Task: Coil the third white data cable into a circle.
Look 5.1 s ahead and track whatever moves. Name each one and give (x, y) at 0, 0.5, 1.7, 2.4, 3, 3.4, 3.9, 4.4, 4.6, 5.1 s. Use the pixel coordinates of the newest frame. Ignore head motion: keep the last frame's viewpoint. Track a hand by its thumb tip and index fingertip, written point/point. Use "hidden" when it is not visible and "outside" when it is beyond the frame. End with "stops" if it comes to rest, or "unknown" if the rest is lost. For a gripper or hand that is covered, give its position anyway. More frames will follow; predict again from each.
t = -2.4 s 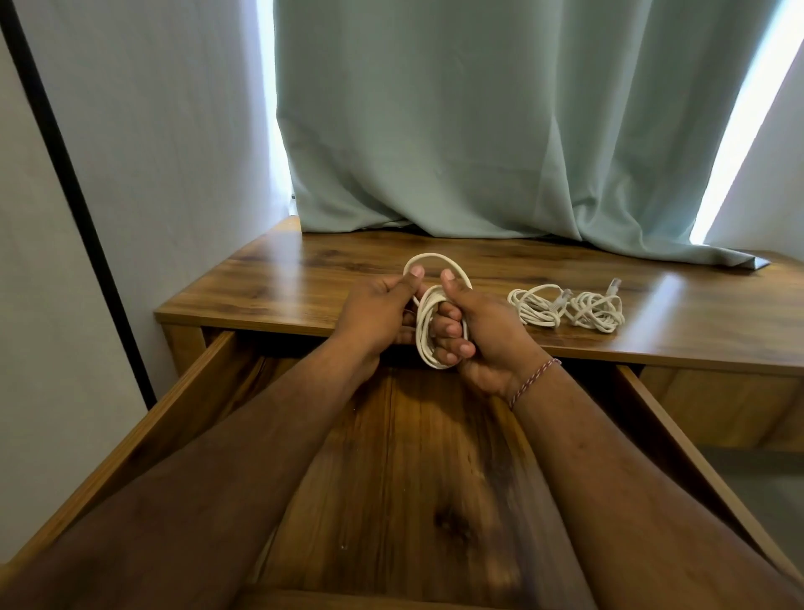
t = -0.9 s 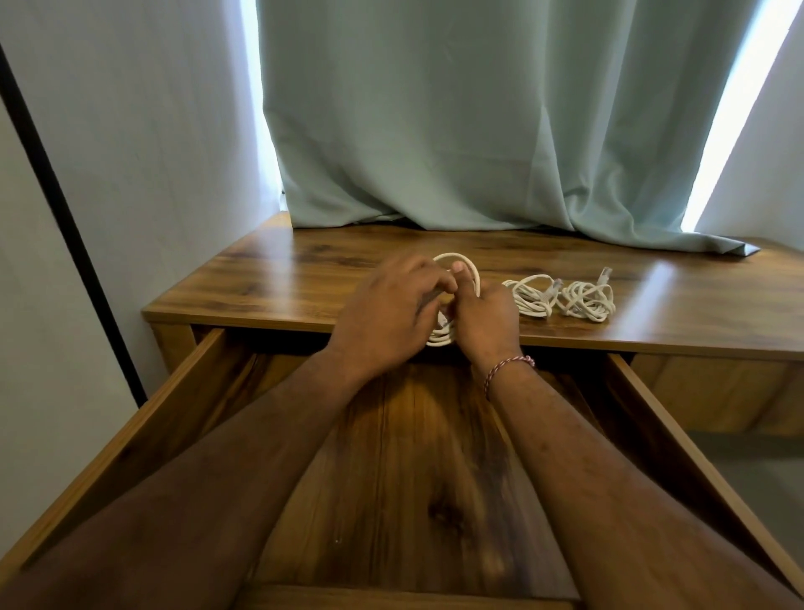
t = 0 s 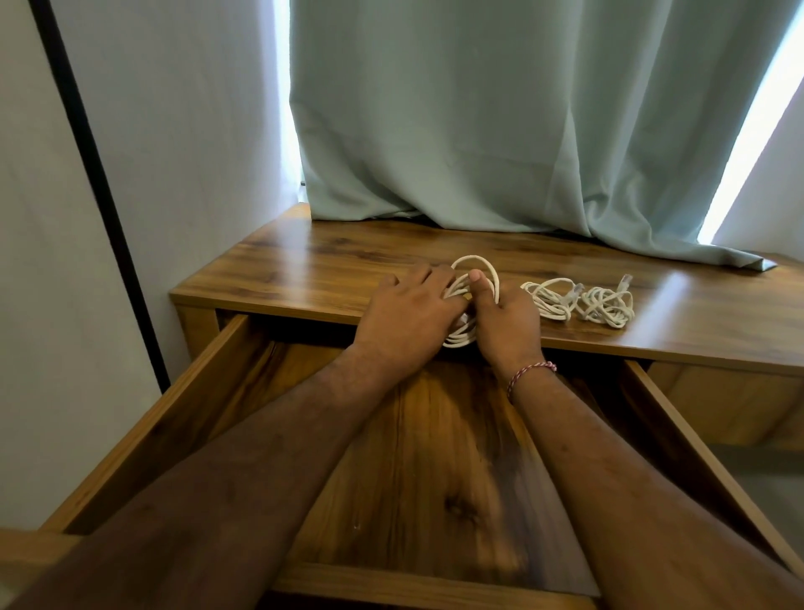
white data cable: (467, 303) (460, 301) (441, 316) (440, 305) (433, 310) (429, 315) (444, 299) (467, 294) (467, 295) (459, 296)
left hand: (456, 315)/(454, 299) (446, 313)/(446, 297) (362, 238)/(382, 242) (320, 247)/(329, 235) (420, 281)/(415, 299) (420, 284)/(430, 311) (387, 238)/(396, 255) (467, 281)/(470, 243) (467, 298)/(464, 278) (403, 257)/(419, 267)
right hand: (475, 269)/(471, 308) (466, 264)/(456, 302) (438, 301)/(442, 316) (438, 284)/(438, 296) (433, 287)/(425, 291) (435, 285)/(420, 291) (447, 269)/(435, 281) (473, 258)/(460, 276) (483, 254)/(459, 278) (469, 275)/(460, 288)

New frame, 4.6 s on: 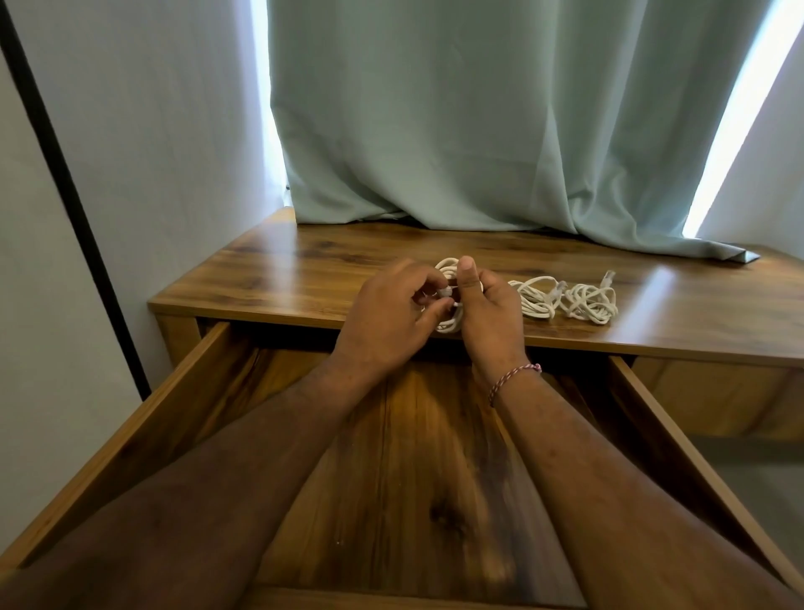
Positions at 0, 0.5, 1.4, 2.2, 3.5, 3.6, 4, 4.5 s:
white data cable: (448, 297) (442, 298) (442, 300) (435, 269) (434, 295) (434, 296) (436, 294) (426, 279)
left hand: (448, 300)/(444, 279) (384, 260)/(400, 269) (352, 269)/(356, 254) (415, 263)/(396, 227) (442, 283)/(406, 260) (446, 282)/(404, 258) (447, 285)/(400, 254) (429, 281)/(402, 251)
right hand: (463, 255)/(441, 279) (451, 276)/(443, 289) (452, 278)/(441, 284) (438, 265)/(438, 257) (444, 281)/(438, 275) (442, 282)/(439, 274) (442, 279)/(441, 278) (438, 287)/(434, 269)

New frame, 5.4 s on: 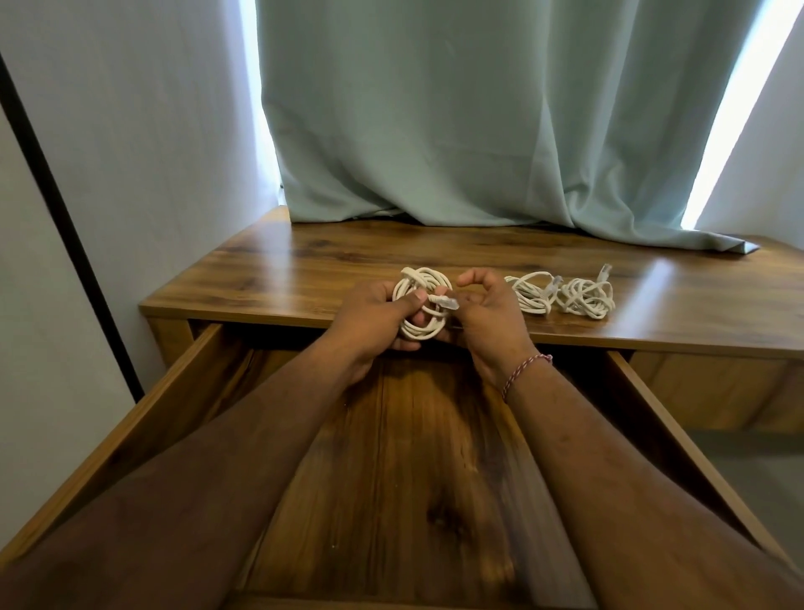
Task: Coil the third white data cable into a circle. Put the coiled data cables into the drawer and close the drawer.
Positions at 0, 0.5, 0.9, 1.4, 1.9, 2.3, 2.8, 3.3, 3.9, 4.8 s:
white data cable: (422, 303) (394, 289) (402, 299) (403, 292) (291, 371) (282, 429) (284, 441) stops
white data cable: (531, 293) (531, 293) (531, 293) (531, 293) (531, 293) (531, 293) (531, 293) (525, 293) (388, 427) (412, 446)
left hand: (422, 291)/(433, 300) (388, 267)/(398, 277) (390, 271)/(407, 292) (407, 287)/(398, 272) (286, 374)/(289, 352) (293, 438)/(273, 422) (378, 315)/(374, 303) (370, 335)/(379, 337) (376, 411)/(379, 386) (520, 349)/(541, 325)
right hand: (437, 290)/(452, 282) (439, 281)/(438, 289) (425, 292)/(426, 291) (420, 309)/(422, 292) (335, 371)/(335, 354) (320, 425)/(310, 415) (520, 311)/(523, 271) (537, 308)/(532, 287) (416, 437)/(395, 422) (572, 321)/(570, 302)

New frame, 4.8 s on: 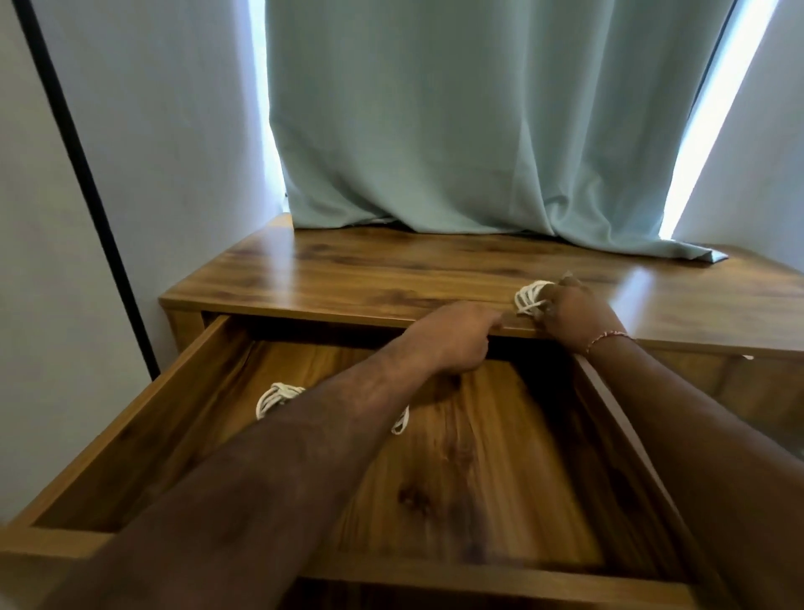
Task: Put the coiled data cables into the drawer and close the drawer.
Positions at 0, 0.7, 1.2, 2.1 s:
white data cable: (538, 299) (478, 428) (472, 433) hidden
wooden drawer: (377, 459) (377, 459) (366, 492) (395, 364)
left hand: (484, 340)/(504, 320) (446, 427)/(476, 419) (423, 404)/(448, 403) (362, 355)/(357, 300)
right hand: (536, 318)/(536, 302) (503, 457)/(486, 434) outside/(453, 569) (442, 353)/(453, 316)

